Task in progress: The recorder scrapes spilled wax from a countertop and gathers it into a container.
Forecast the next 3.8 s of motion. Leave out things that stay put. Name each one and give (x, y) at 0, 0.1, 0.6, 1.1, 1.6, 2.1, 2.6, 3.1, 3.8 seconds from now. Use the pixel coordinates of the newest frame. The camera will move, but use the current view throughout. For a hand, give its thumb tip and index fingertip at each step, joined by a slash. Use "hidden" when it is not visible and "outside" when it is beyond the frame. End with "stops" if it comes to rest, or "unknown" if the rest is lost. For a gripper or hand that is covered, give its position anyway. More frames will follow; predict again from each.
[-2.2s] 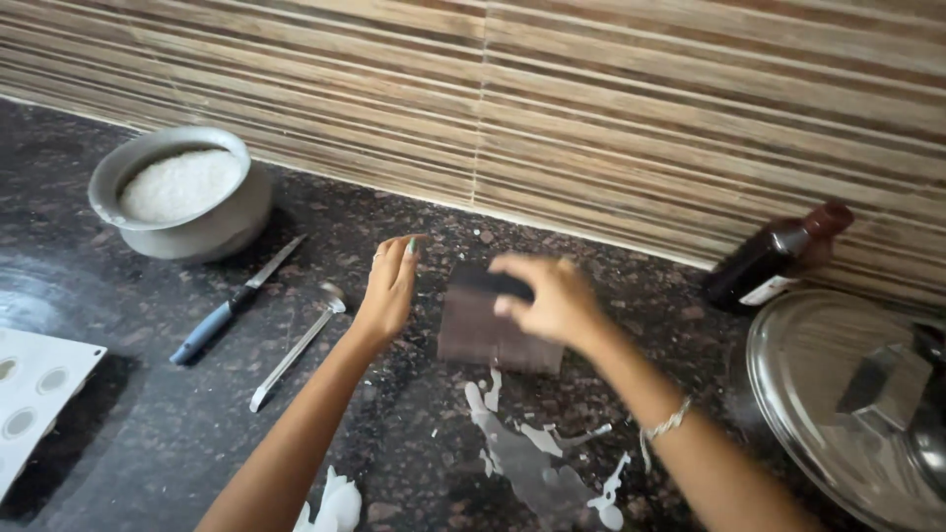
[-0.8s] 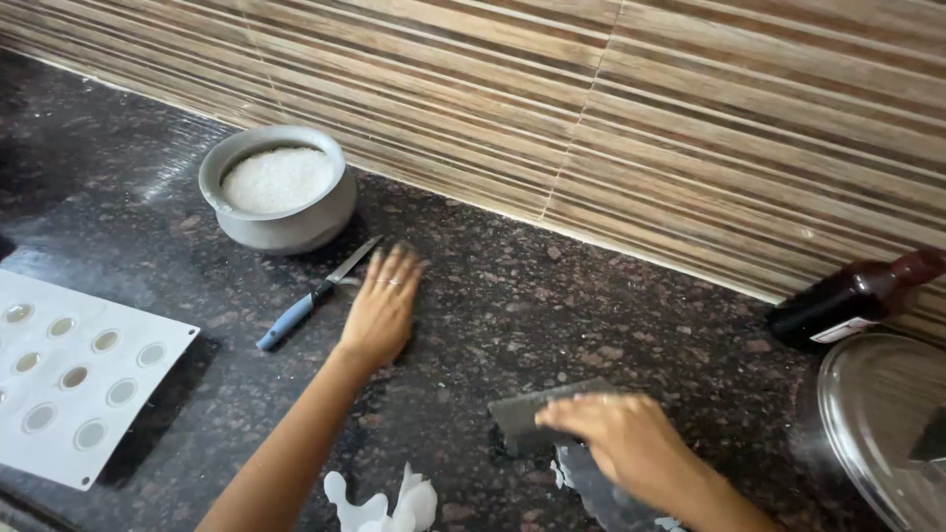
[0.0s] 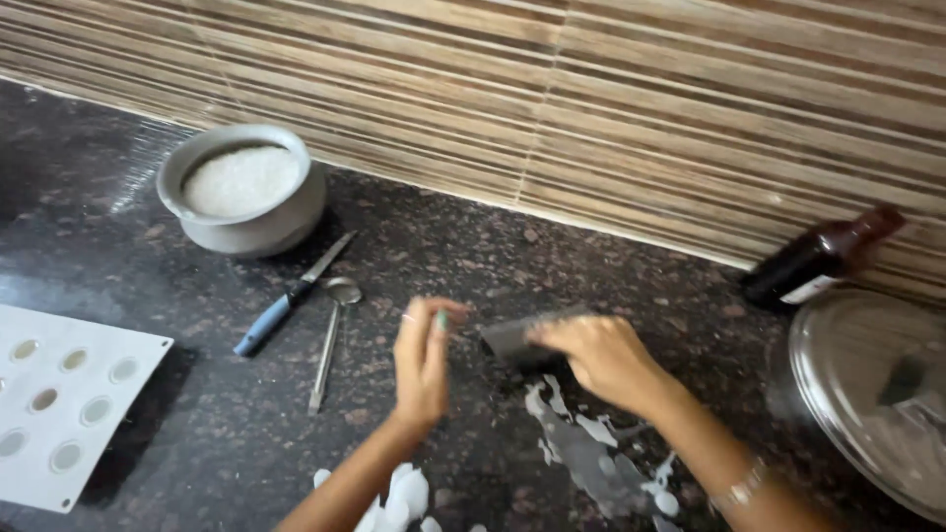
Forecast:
metal bench scraper with dark handle: (529, 338) (543, 408) (574, 366) (565, 401) (568, 424) (590, 469) (629, 478) (639, 524) outside
thin broken sheet of white wax: (591, 455) (591, 455) (591, 455) (597, 465) (603, 472) (610, 488) (619, 518) outside outside
left hand: (451, 319)/(469, 312) (449, 311)/(463, 308) (517, 344)/(516, 331) (522, 385)/(511, 353) (524, 415)/(506, 388) (546, 458)/(524, 428) (579, 473)/(564, 443) (596, 484)/(588, 440) outside
right hand: (572, 335)/(531, 337) (599, 392)/(555, 390) (574, 351)/(552, 308) (563, 389)/(537, 350) (562, 408)/(534, 381) (588, 444)/(566, 428) (622, 478)/(606, 449) (641, 516)/(645, 476) outside

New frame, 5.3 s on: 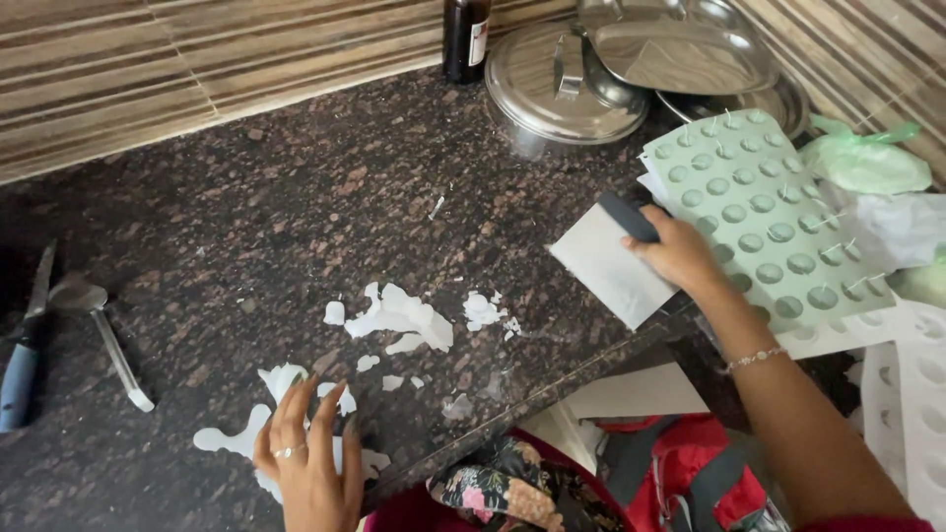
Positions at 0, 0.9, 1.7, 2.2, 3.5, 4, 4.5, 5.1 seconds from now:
metal bench scraper with dark handle: (616, 260) (534, 290) (544, 302) (545, 301) (553, 316) (555, 269) (548, 295) (607, 367)
left hand: (350, 428)/(338, 387) (343, 442)/(322, 402) (326, 450)/(292, 413) (322, 449)/(286, 414) (315, 450)/(284, 420) (324, 453)/(290, 422) (532, 338)/(530, 268) (590, 412)/(584, 360)
right hand: (627, 239)/(645, 214) (539, 272)/(559, 261) (544, 269)/(575, 256) (543, 270)/(568, 256) (530, 286)/(544, 264) (533, 276)/(551, 254) (566, 320)/(560, 295) (626, 403)/(609, 381)

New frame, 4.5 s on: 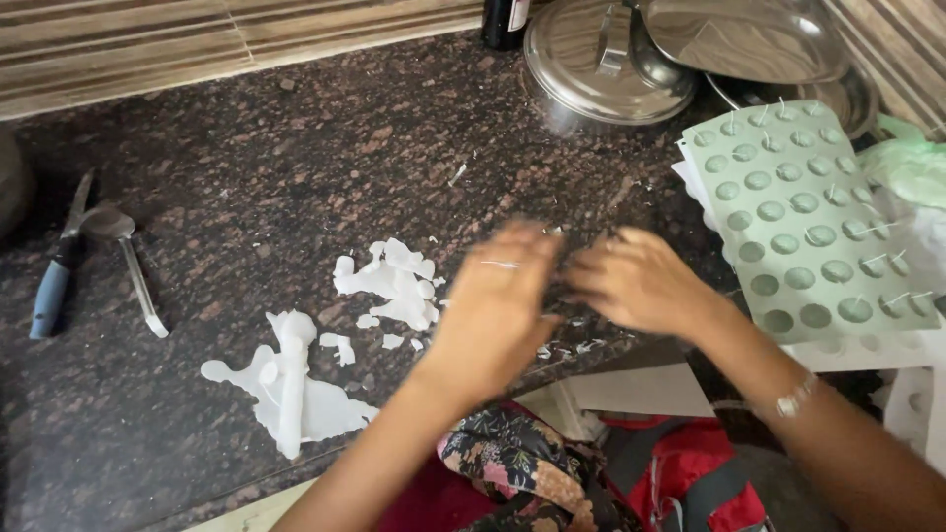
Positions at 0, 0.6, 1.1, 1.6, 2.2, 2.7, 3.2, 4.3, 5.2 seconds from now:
metal bench scraper with dark handle: (562, 278) (613, 357) (604, 353) (593, 313) (542, 268) (671, 244) (624, 268) (563, 262) (471, 310)
left hand: (539, 317)/(545, 245) (591, 400)/(591, 347) (574, 397)/(581, 349) (549, 347)/(566, 312) (494, 292)/(506, 292) (520, 319)/(525, 306) (493, 301)/(509, 282) (429, 366)/(424, 313) (404, 373)/(373, 318)
right hand: (577, 305)/(574, 279) (628, 395)/(614, 372) (612, 389)/(601, 368) (592, 349)/(582, 338) (573, 266)/(578, 260) (666, 222)/(681, 201) (617, 244)/(618, 232) (567, 237)/(582, 237) (475, 278)/(503, 280)

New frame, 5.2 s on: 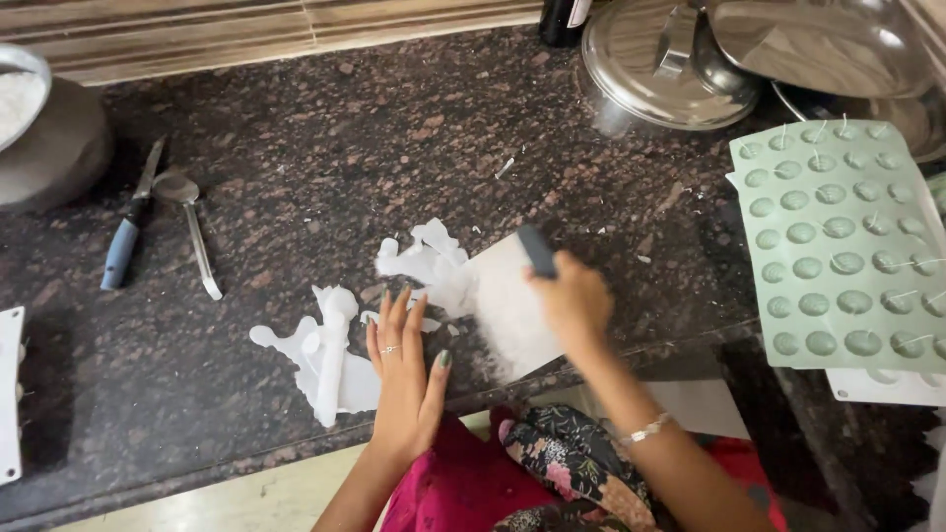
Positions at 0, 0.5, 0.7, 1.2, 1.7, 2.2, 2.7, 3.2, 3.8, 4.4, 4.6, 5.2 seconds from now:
metal bench scraper with dark handle: (511, 303) (575, 293) (544, 300) (502, 308) (503, 310) (554, 278) (500, 300) (527, 301) (482, 315) (602, 345) (609, 339) (544, 332)
thin broken sheet of white wax: (429, 266) (400, 286) stops
left hand: (446, 356)/(421, 299) (409, 356)/(380, 300) (410, 357)/(381, 298) (410, 360)/(378, 301) (403, 361)/(373, 302) (400, 363)/(369, 304) (404, 363)/(370, 305) (392, 361)/(363, 305) (414, 359)/(379, 305) (593, 441)/(570, 383) (625, 423)/(590, 376) (552, 413)/(516, 374)
right hand: (518, 272)/(546, 276) (577, 267)/(604, 278) (555, 272)/(583, 279) (525, 278)/(550, 286) (527, 275)/(549, 277) (553, 255)/(577, 261) (514, 267)/(540, 269) (531, 275)/(553, 279) (495, 281)/(526, 276) (631, 378)/(594, 369) (650, 377)/(609, 368) (579, 361)/(540, 366)

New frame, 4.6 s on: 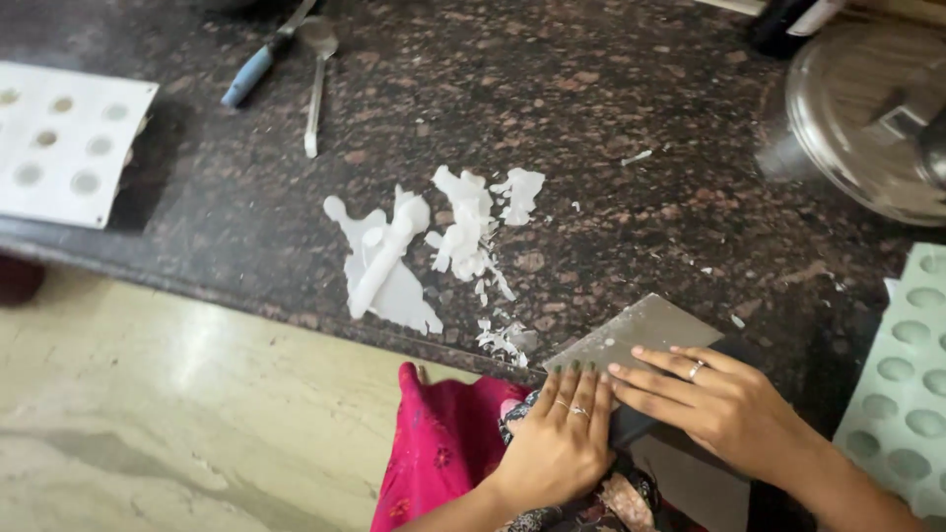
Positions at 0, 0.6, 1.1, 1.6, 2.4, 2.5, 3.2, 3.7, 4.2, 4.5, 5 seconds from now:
metal bench scraper with dark handle: (639, 355) (577, 314) (540, 319) (497, 307) (530, 327) (539, 327) (598, 272) (653, 266) (769, 325) (693, 316) (842, 305)
left hand: (610, 440)/(599, 379) (544, 393)/(529, 340) (498, 389)/(486, 335) (447, 358)/(446, 311) (481, 369)/(477, 322) (494, 370)/(491, 324) (520, 286)/(527, 233) (563, 267)/(573, 258) (523, 305)/(560, 287) (496, 300)/(521, 265) (458, 295)/(475, 243)
right hand: (660, 411)/(622, 380) (596, 359)/(555, 343) (559, 360)/(512, 338) (503, 341)/(470, 317) (553, 358)/(504, 325) (558, 360)/(514, 328) (641, 298)/(654, 257) (676, 278)/(694, 251) (811, 310)/(828, 309) (719, 296)/(742, 311) (870, 277)/(899, 301)

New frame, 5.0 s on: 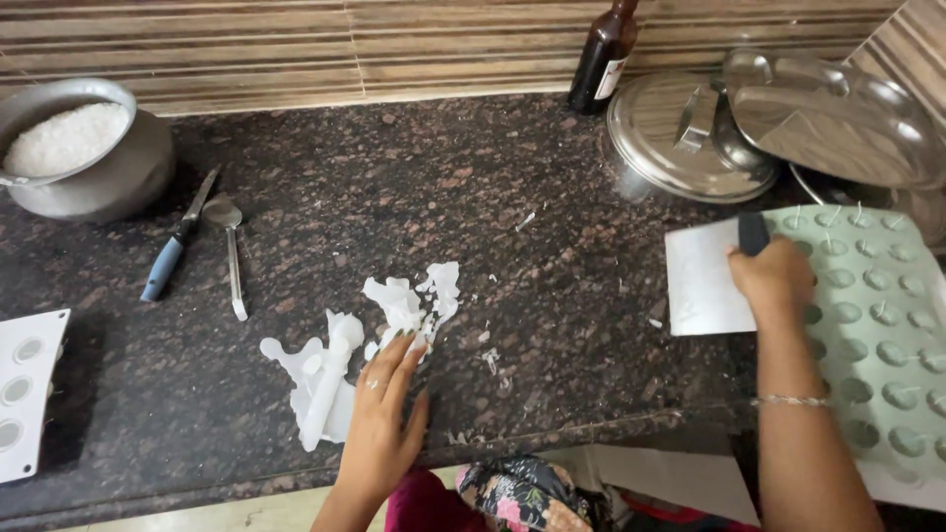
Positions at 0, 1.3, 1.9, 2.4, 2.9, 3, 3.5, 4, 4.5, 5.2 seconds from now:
metal bench scraper with dark handle: (715, 275) (614, 252) (587, 263) (612, 248) (609, 245) (602, 248) (541, 308) (544, 317) (580, 210) (576, 197)
left hand: (423, 397)/(420, 346) (392, 389)/(372, 347) (390, 386)/(369, 343) (388, 389)/(369, 345) (387, 391)/(366, 345) (389, 389)/(367, 344) (391, 394)/(369, 349) (388, 396)/(364, 351) stops
right hand: (720, 248)/(748, 257) (614, 224)/(634, 210) (597, 231)/(611, 226) (613, 220)/(630, 217) (604, 218)/(622, 210) (601, 219)/(619, 208) (547, 269)/(561, 253) (557, 274)/(566, 274) (586, 180)/(605, 179) (581, 164)/(600, 164)

